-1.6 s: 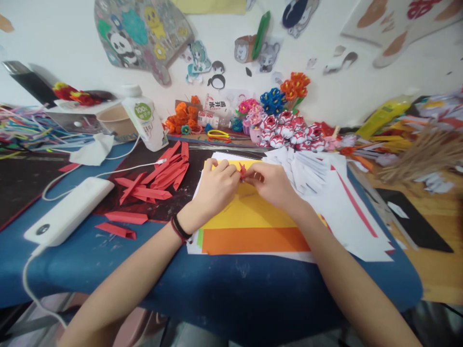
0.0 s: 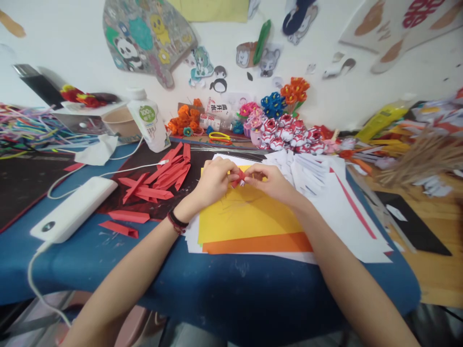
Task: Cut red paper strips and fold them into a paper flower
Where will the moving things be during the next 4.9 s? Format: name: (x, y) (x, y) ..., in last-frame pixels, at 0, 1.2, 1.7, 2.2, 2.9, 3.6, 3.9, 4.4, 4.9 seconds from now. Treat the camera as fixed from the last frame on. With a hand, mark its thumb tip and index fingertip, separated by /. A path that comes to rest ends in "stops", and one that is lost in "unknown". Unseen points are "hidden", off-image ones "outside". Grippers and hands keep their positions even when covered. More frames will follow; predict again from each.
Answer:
left hand: (238, 174)/(237, 180) (245, 170)/(240, 177) (245, 167)/(241, 171) (238, 167)/(237, 174) (237, 168)/(236, 173) (238, 172)/(235, 178) (239, 170)/(238, 173) (240, 168)/(238, 171) (236, 167)/(233, 170)
right hand: (243, 178)/(243, 181) (241, 178)/(242, 181) (241, 173)/(248, 175) (247, 176)/(248, 183) (244, 179)/(247, 186) (244, 182)/(249, 191) (248, 176)/(252, 187) stops

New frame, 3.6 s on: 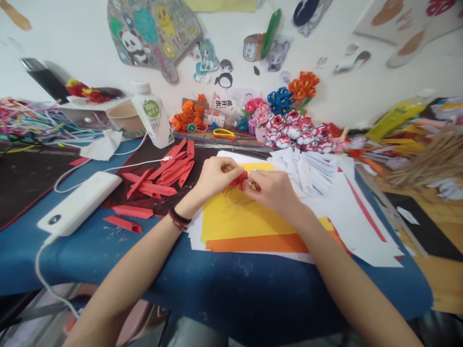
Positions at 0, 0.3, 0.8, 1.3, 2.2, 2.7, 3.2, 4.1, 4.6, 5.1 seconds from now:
red and white folded paper flower: (242, 178) (245, 169) (245, 169) (242, 170) (245, 169) (245, 172) stops
left hand: (243, 169)/(240, 176) (245, 167)/(243, 171) (245, 165)/(244, 168) (241, 164)/(238, 167) (244, 171)/(244, 170) (247, 170)/(243, 175) (249, 170)/(243, 172) (244, 165)/(242, 170) (240, 164)/(239, 167) (241, 162)/(239, 167)

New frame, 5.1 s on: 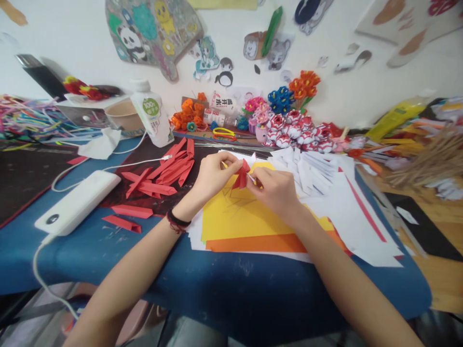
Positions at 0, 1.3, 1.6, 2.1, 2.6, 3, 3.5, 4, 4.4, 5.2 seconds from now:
red and white folded paper flower: (243, 172) (247, 164) (249, 169) (250, 170) (245, 160) (246, 159) (247, 162) (248, 163) (249, 164) (241, 158)
left hand: (242, 162)/(239, 167) (239, 172)/(238, 181) (239, 175)/(238, 184) (243, 176)/(240, 186) (239, 169)/(228, 178) (241, 168)/(230, 177) (241, 172)/(231, 179) (244, 173)/(233, 180) (244, 174)/(235, 182) (238, 169)/(227, 177)
right hand: (253, 175)/(256, 184) (257, 166)/(252, 171) (259, 169)/(253, 175) (259, 169)/(257, 172) (253, 168)/(254, 170) (252, 167)/(251, 166) (252, 167)/(253, 171) (252, 168)/(252, 171) (252, 169)/(255, 173) (248, 172)/(256, 171)

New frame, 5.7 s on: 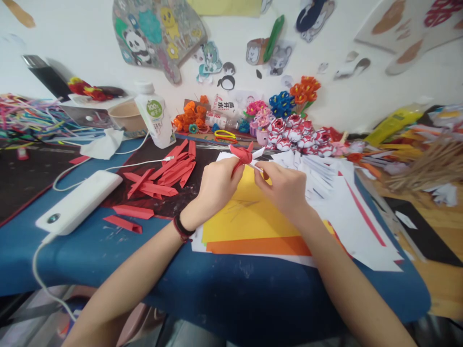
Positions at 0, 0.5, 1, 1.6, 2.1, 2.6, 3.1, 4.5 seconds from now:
red and white folded paper flower: (245, 156) (248, 155) (257, 164) (251, 166) (245, 163) (243, 171) (243, 169) (257, 163)
left hand: (241, 167)/(237, 176) (243, 166)/(238, 168) (257, 173)/(253, 170) (247, 166)/(243, 170) (243, 165)/(241, 170) (239, 168)/(237, 172) unknown
right hand: (259, 170)/(255, 168) (256, 168)/(260, 154) (255, 174)/(259, 169) (253, 179)/(259, 185) (248, 174)/(253, 179) (253, 178)/(255, 186) (253, 176)/(255, 187) (271, 164)/(263, 169)

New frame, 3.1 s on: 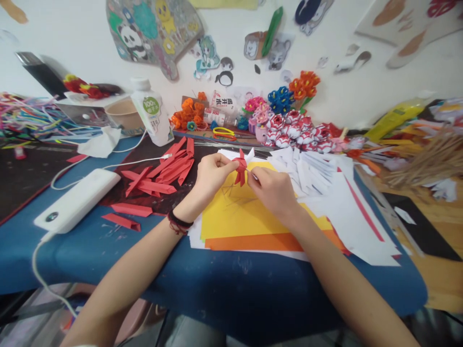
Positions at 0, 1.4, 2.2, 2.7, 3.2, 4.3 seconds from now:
red and white folded paper flower: (242, 166) (255, 160) (254, 169) (252, 174) (252, 157) (250, 165)
right hand: (251, 173)/(253, 183) (270, 160)/(262, 166) (269, 168)/(257, 173) (264, 169)/(255, 173) (265, 160)/(262, 163) (253, 169)/(251, 164)

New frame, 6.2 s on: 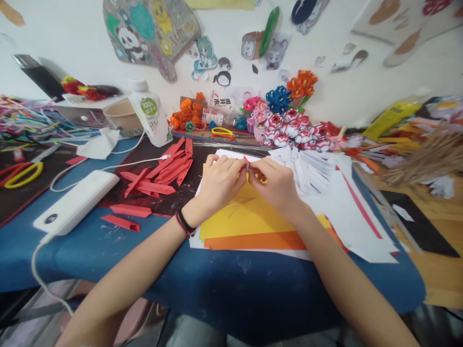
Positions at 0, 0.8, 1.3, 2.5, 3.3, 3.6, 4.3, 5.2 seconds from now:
red and white folded paper flower: (247, 167) (245, 166) (246, 169) (248, 167) (249, 177) (246, 173) (247, 166) (242, 165)
left hand: (245, 168)/(246, 166) (244, 173)/(243, 177) (244, 176)/(241, 181) (243, 174)/(244, 176) (244, 174)/(244, 180) (240, 171)/(243, 176) (245, 167)/(244, 169) (239, 159)/(236, 164)
right hand: (253, 170)/(249, 174) (255, 174)/(249, 181) (259, 180)/(255, 188) (261, 176)/(253, 178) (255, 176)/(250, 182) (252, 170)/(250, 173) (250, 171)/(253, 180) (250, 173)/(252, 185)

